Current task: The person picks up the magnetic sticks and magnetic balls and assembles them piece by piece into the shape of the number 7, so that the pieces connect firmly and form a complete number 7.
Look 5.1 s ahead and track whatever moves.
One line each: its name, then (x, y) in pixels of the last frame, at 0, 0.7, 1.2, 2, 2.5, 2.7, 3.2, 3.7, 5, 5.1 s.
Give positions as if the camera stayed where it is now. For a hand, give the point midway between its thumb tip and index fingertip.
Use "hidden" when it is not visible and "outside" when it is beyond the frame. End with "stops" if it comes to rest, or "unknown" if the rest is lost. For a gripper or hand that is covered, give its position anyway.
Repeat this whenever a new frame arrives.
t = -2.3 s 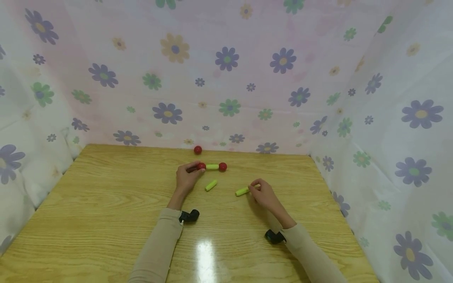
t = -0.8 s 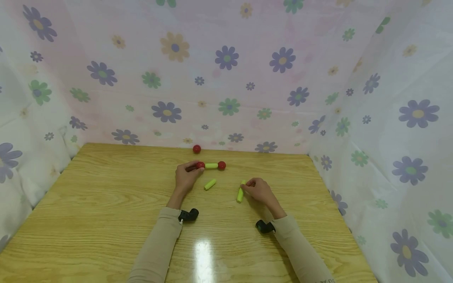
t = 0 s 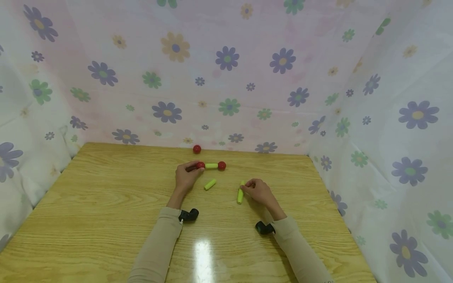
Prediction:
long lime-green magnetic stick: (241, 192) (242, 193) (236, 194) (228, 194) (226, 187) (225, 186) (225, 185) (224, 181) stops
right hand: (248, 189) (244, 192) (238, 193) (229, 190) (228, 184) (228, 182) (227, 180) stops

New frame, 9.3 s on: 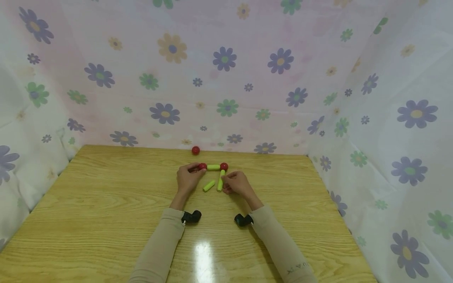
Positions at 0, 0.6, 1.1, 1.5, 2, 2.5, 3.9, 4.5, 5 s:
short lime-green magnetic stick: (209, 186) (209, 186) (209, 186) (209, 186) (208, 186) (208, 186) (212, 198) (221, 199) (225, 200)
right hand: (226, 178) (221, 183) (217, 186) (217, 185) (215, 184) (211, 183) (215, 197) (225, 200) (229, 200)

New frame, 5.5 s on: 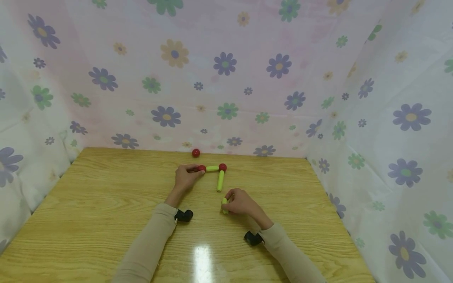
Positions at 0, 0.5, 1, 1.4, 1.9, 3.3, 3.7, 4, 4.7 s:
short lime-green magnetic stick: (224, 205) (218, 207) (217, 210) (214, 211) (218, 207) (215, 200) stops
right hand: (227, 205) (222, 205) (219, 208) (218, 209) (220, 204) (218, 198) stops

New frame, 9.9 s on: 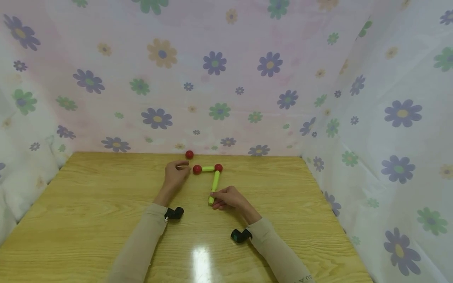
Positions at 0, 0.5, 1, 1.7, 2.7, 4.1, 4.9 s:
red magnetic ball: (189, 155) (189, 155) (189, 155) (183, 166) (193, 185) (201, 200) (203, 201)
left hand: (194, 165) (194, 154) (195, 155) (188, 165) (199, 186) (207, 201) (208, 203)

